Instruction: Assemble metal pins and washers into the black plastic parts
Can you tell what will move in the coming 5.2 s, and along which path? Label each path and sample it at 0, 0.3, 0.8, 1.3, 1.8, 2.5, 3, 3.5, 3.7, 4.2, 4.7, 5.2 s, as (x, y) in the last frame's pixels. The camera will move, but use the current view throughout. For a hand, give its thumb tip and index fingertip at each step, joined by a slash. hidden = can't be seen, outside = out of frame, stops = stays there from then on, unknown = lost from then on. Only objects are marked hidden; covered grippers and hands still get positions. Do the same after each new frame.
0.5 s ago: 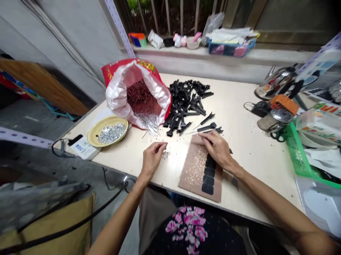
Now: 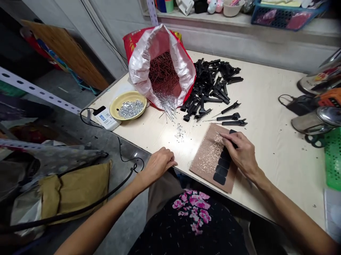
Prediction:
black plastic part with metal pin: (234, 144) (231, 146) (212, 151) (210, 151) (207, 146) (214, 146) (218, 146) (223, 144) (224, 145) (224, 149) (227, 146) (225, 149)
left hand: (177, 163)/(174, 163) (173, 155)/(173, 159) (170, 144)/(173, 145) unknown
right hand: (226, 141)/(221, 134) (221, 141)/(214, 134) (204, 146)/(196, 140) (200, 147)/(193, 141) (194, 140)/(188, 135) (198, 141)/(193, 136) (199, 140)/(198, 139) (202, 139)/(200, 139) (204, 140)/(202, 140) (205, 142)/(202, 142) stops

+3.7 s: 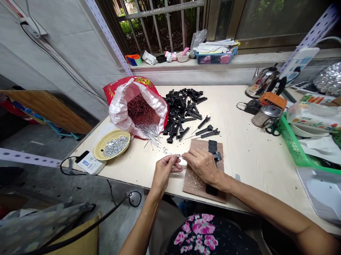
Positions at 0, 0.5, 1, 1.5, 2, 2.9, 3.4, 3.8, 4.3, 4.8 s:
black plastic part with metal pin: (204, 157) (205, 161) (207, 158) (206, 161) (207, 164) (212, 161) (212, 163) (215, 158) (214, 160) (211, 161)
left hand: (177, 157)/(180, 157) (181, 159)/(182, 160) (183, 156)/(183, 162) (183, 156)/(182, 163) (184, 156)/(184, 163) (190, 156)/(187, 164) (188, 155)/(188, 158) (188, 155)/(187, 163) (186, 153)/(188, 152) (187, 155)/(190, 153)
right hand: (186, 158)/(185, 159) (187, 160)/(185, 160) (189, 160)/(189, 161) (188, 160)/(188, 159) (190, 160)/(189, 161) (195, 160)/(193, 161) (195, 159)/(193, 158) (196, 158)/(193, 158) (195, 155)/(191, 154) (195, 155)/(194, 161)

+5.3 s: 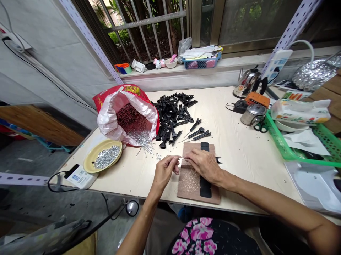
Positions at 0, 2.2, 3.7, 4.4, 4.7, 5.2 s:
black plastic part with metal pin: (206, 159) (223, 171) hidden (249, 163) stops
black plastic part with metal pin: (196, 132) (196, 132) (197, 134) (188, 148) (190, 150) (196, 153)
left hand: (178, 158)/(182, 159) (194, 162)/(194, 152) (153, 158)/(155, 155) (158, 151)/(159, 152) (163, 152)/(163, 151) (169, 151)/(167, 151)
right hand: (188, 159)/(186, 159) (211, 165)/(209, 170) (185, 138)/(187, 140) (172, 149)/(166, 148) (173, 153)/(167, 151) (176, 153)/(175, 152)

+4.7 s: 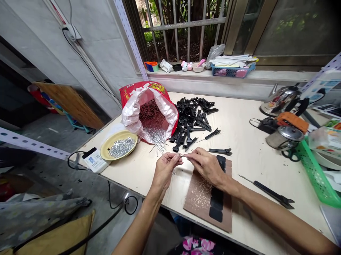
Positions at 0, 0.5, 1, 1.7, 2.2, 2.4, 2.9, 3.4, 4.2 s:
black plastic part with metal pin: (207, 161) (213, 165) (221, 166) (236, 170) (246, 190) (244, 195) (243, 190) (269, 182) (269, 182)
left hand: (180, 156)/(179, 156) (186, 157)/(184, 156) (193, 158)/(192, 157) (204, 166)/(202, 156) (203, 168)/(204, 162) (202, 167)/(203, 161) (202, 166)/(204, 161) (194, 165)/(196, 161) (168, 158)/(171, 158)
right hand: (190, 160)/(184, 156) (194, 161)/(192, 160) (199, 162)/(198, 162) (217, 164)/(215, 165) (228, 182)/(225, 187) (229, 179)/(223, 183) (227, 191)/(225, 194) (226, 152)/(223, 151) (209, 144)/(204, 141)

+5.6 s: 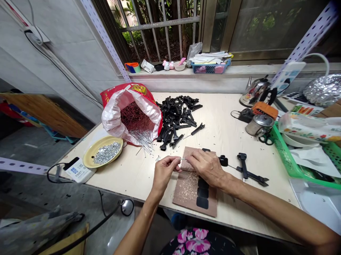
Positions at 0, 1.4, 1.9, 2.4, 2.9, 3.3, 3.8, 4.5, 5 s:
black plastic part with metal pin: (209, 161) (224, 172) (223, 178) (224, 181) (226, 182) (231, 181) (231, 184) (244, 174) (232, 166)
left hand: (180, 159)/(181, 159) (187, 163)/(188, 156) (191, 166)/(191, 158) (191, 165)/(191, 158) (190, 166)/(192, 159) (192, 168)/(195, 162) (208, 176)/(211, 174) (197, 170)/(194, 159) (196, 171)/(192, 159)
right hand: (192, 160)/(189, 161) (210, 171)/(209, 174) (210, 175)/(209, 179) (212, 174)/(211, 176) (211, 177)/(211, 180) (215, 176)/(213, 177) (216, 178)/(213, 176) (232, 167)/(230, 167) (220, 164)/(219, 165)

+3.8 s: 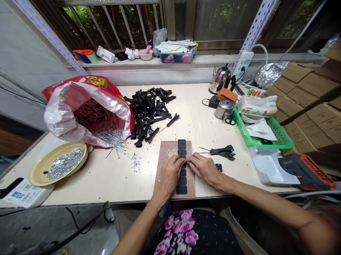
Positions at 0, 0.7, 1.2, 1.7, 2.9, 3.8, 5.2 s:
black plastic part with metal pin: (205, 165) (215, 154) (206, 150) (208, 169) (208, 161) outside (225, 238)
left hand: (183, 163)/(187, 161) (172, 161)/(169, 150) (172, 162)/(168, 151) (173, 162)/(168, 151) (173, 162)/(168, 151) (180, 174)/(174, 160) (204, 207)/(206, 205)
right hand: (190, 163)/(188, 162) (203, 150)/(202, 151) (194, 150)/(194, 151) (196, 161)/(199, 163) (193, 163)/(195, 163) (227, 214)/(228, 226) (215, 209)/(212, 210)

